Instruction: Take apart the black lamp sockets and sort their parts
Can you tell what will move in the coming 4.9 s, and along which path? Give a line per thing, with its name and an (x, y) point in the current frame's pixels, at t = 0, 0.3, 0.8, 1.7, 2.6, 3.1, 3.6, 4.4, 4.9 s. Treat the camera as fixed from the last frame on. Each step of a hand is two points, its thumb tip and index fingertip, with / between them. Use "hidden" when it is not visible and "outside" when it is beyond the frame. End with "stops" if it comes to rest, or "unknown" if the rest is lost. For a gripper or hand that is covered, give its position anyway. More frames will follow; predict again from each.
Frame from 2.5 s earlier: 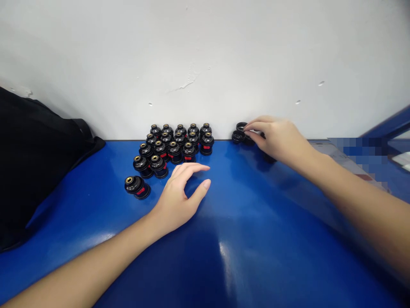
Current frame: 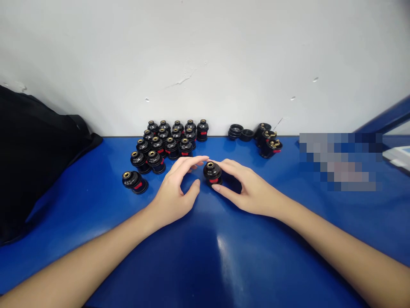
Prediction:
black domed socket cap: hidden (202, 170) (197, 177) stops
left hand: (197, 181)/(210, 159) (204, 186)/(208, 163) (207, 183)/(210, 173) (206, 183)/(208, 172) (207, 183)/(208, 173) (206, 183)/(207, 172) (205, 184)/(207, 173) (205, 179)/(205, 173) (205, 179)/(205, 175)
right hand: (214, 186)/(206, 174) (217, 184)/(207, 170) (214, 183)/(214, 176) (214, 185)/(212, 170) (212, 185)/(212, 172) stops

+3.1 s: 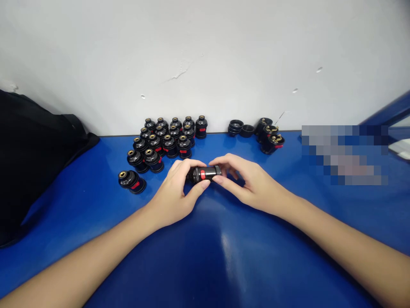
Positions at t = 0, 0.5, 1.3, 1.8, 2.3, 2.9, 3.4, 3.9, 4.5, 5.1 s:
right hand: (214, 179)/(209, 169) (215, 175)/(212, 169) (215, 182)/(210, 168) (213, 183)/(212, 171) (213, 184)/(209, 168) (212, 188)/(209, 163) (212, 188)/(211, 165) (212, 186)/(210, 165) (213, 186)/(213, 162) (213, 183)/(210, 158)

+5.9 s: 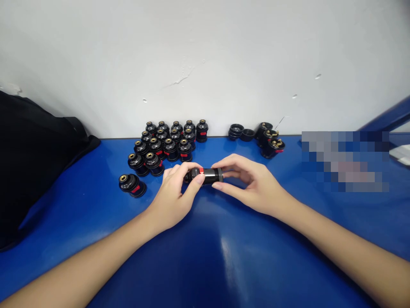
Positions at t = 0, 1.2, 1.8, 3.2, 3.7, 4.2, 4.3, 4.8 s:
black threaded socket ring: (220, 175) (251, 131) (250, 130) (247, 131) stops
left hand: (201, 175)/(203, 173) (199, 173)/(200, 170) (199, 173)/(200, 170) (201, 178)/(200, 179) (209, 185)/(202, 158) (213, 191)/(207, 165) (212, 189)/(209, 169) (212, 188)/(210, 169)
right hand: (215, 185)/(212, 170) (251, 132)/(252, 134) (242, 128)/(247, 130) (204, 189)/(202, 185) (210, 188)/(205, 172) (212, 188)/(206, 172) stops

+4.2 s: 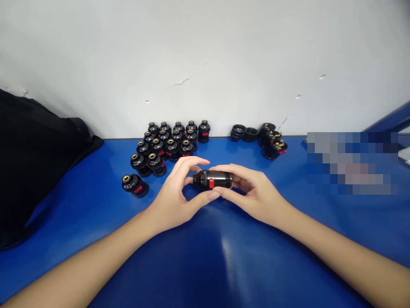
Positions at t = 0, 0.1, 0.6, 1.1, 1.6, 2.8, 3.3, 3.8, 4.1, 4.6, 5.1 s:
black lamp socket with red switch: (215, 180) (216, 178) (216, 179) (216, 188) (223, 172) (226, 161) (222, 138) (223, 133) stops
black domed socket cap: (201, 180) (202, 177) (202, 178) (197, 184) (195, 175) (194, 171) (197, 173) (200, 173) (202, 173) (222, 150) (240, 124)
left hand: (216, 192)/(210, 166) (214, 190)/(211, 170) (214, 189)/(213, 170) (211, 177)/(206, 185) (202, 166)/(197, 171) (205, 174)/(192, 169) (206, 176)/(194, 171) (206, 177)/(195, 173) (208, 178)/(196, 175) (201, 171)/(199, 160) (201, 175)/(202, 165)
right hand: (214, 189)/(209, 173) (215, 188)/(210, 170) (216, 188)/(210, 171) (218, 191)/(209, 181) (223, 178)/(223, 165) (228, 186)/(220, 158) (232, 150)/(221, 135) (230, 143)/(221, 130) (221, 172)/(208, 164) (231, 157)/(222, 158) (246, 128)/(240, 130)

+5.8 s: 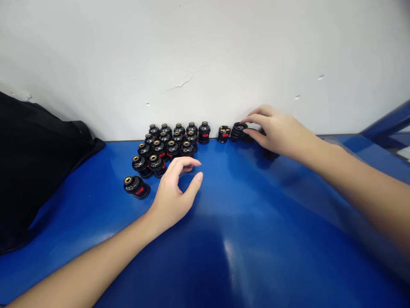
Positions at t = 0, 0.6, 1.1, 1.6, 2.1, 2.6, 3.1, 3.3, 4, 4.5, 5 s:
black lamp socket with red switch: (204, 133) (203, 134) (212, 150) (219, 177) (217, 174) (212, 181) stops
left hand: (200, 174)/(200, 165) (197, 173)/(198, 164) (198, 175)/(198, 165) (198, 176)/(199, 165) (199, 180)/(201, 164) (213, 190)/(214, 172) (211, 185)/(209, 182) (211, 188)/(213, 176) stops
right hand: (246, 130)/(239, 124) (212, 136)/(197, 128) (215, 143)/(210, 141) (218, 176)/(217, 163) (216, 187)/(211, 172) (219, 185)/(218, 174) (219, 196)/(217, 178) (217, 185)/(214, 175) (219, 193)/(216, 169) (220, 187)/(214, 169) (221, 186)/(214, 172)

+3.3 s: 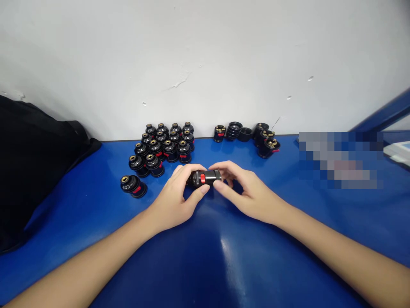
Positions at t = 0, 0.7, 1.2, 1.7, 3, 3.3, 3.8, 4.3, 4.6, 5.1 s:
right hand: (212, 183)/(209, 173) (214, 190)/(211, 168) (214, 184)/(209, 168) (215, 183)/(209, 170) (213, 191)/(208, 169) (214, 192)/(208, 168) (216, 179)/(208, 173) (213, 191)/(208, 169) (213, 191)/(208, 169) (214, 187)/(208, 171)

